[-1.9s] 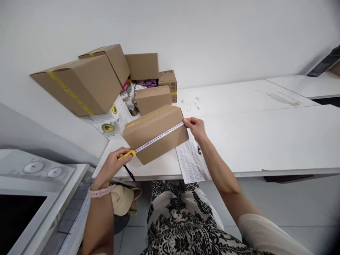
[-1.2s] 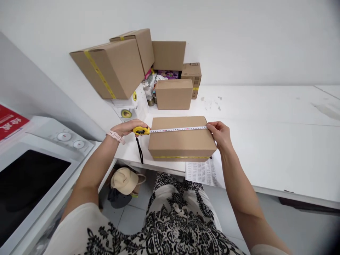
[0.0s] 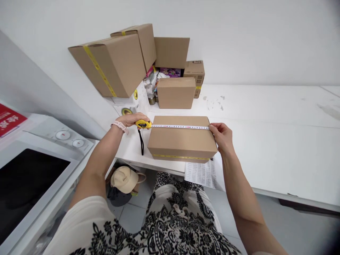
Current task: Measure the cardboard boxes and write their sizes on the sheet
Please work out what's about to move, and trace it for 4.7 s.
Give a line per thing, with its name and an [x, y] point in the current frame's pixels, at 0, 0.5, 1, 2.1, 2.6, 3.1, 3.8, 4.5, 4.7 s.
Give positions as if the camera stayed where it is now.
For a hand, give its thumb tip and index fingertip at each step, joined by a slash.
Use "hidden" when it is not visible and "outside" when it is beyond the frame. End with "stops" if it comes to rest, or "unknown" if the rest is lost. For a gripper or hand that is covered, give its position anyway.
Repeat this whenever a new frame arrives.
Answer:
yellow tape measure: [142, 124] [146, 127] [156, 158] [182, 187] [182, 181] [186, 186] [183, 187] [155, 174] [144, 164]
left hand: [151, 122]/[150, 126] [151, 128]/[151, 128] [161, 152]/[165, 152] [186, 179]/[185, 171] [185, 170]/[181, 156] [185, 176]/[190, 168] [182, 176]/[187, 167] [155, 172]/[155, 157] [143, 163]/[143, 152]
right hand: [209, 125]/[211, 127] [223, 112]/[225, 116] [211, 122]/[199, 127] [174, 111]/[182, 114] [177, 113]/[178, 115] [178, 114]/[178, 115] [178, 114]/[178, 116] [229, 106]/[220, 109] [216, 146]/[211, 143]

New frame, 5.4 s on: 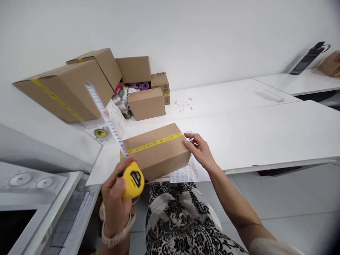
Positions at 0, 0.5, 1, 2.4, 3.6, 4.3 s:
cardboard box with yellow tape: [156, 150] [154, 155] [154, 155] [154, 155] [138, 134] [133, 133]
yellow tape measure: [132, 181] [174, 201] [183, 203] [190, 204] [169, 143] [171, 135]
black and clear pen: hidden hidden hidden hidden [190, 144] [215, 137]
left hand: [125, 175]/[131, 160] [170, 187]/[176, 179] [180, 189]/[186, 179] [192, 193]/[195, 180] [172, 148]/[171, 136] [191, 145]/[190, 134]
right hand: [185, 140]/[183, 136] [164, 122]/[157, 121] [159, 126]/[158, 129] [159, 129]/[160, 131] [188, 140]/[190, 138] [208, 128]/[208, 132]

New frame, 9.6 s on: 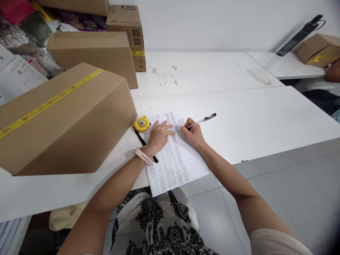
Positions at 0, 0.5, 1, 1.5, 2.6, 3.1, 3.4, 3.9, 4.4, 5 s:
yellow tape measure: [141, 124] [141, 124] [141, 124] [141, 124] [141, 124] [141, 124] [141, 124] [145, 124] [148, 134] [93, 187]
black and clear pen: [199, 122] [200, 121] [200, 121] [206, 124] [209, 125] [206, 127] [204, 129] [183, 141] [168, 154] [168, 154]
right hand: [181, 128]/[186, 129] [182, 128]/[187, 129] [182, 128]/[187, 129] [186, 119]/[189, 120] [207, 109]/[198, 117] unknown

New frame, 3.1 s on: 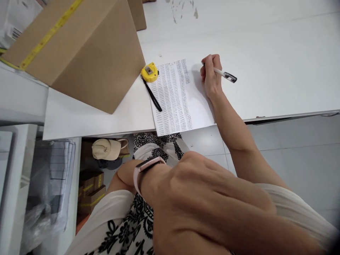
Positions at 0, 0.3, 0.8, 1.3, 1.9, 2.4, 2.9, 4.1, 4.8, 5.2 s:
cardboard box with yellow tape: [82, 50] [82, 50] [82, 50] [82, 50] [82, 50] [75, 62] [100, 96] stops
yellow tape measure: [150, 72] [150, 72] [152, 73] [155, 82] [110, 121] [95, 113] [36, 109] [40, 80] [34, 81] [31, 86]
black and clear pen: [221, 69] [218, 71] [193, 91] [170, 102] stops

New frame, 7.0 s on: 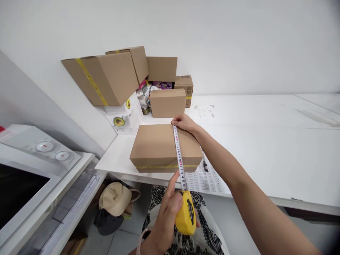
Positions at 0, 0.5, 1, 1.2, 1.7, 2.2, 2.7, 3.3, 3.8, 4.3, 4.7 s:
cardboard box with yellow tape: [166, 147] [166, 147] [166, 147] [166, 147] [166, 147] [169, 146] [170, 138] [170, 146] [169, 141] stops
yellow tape measure: [185, 213] [185, 214] [183, 204] [177, 198] [131, 197] [116, 171] [137, 174] [146, 178] [156, 172] [161, 178] [161, 177]
left hand: [178, 191]/[176, 172] [182, 196]/[178, 176] [182, 184]/[190, 185] [178, 183]/[184, 181] [129, 180]/[131, 183] [120, 153]/[121, 157] [149, 155]/[149, 161] [160, 157]/[155, 165] [166, 151]/[165, 159] [170, 159]/[170, 163] [170, 156]/[170, 165]
right hand: [172, 124]/[174, 126] [171, 124]/[173, 125] [173, 116]/[175, 116] [173, 117]/[173, 115] [211, 154]/[205, 151] [205, 157]/[205, 148] [203, 141]/[204, 125] [203, 141]/[203, 125] [169, 120]/[161, 118] [172, 117]/[165, 116] [174, 119]/[167, 118]

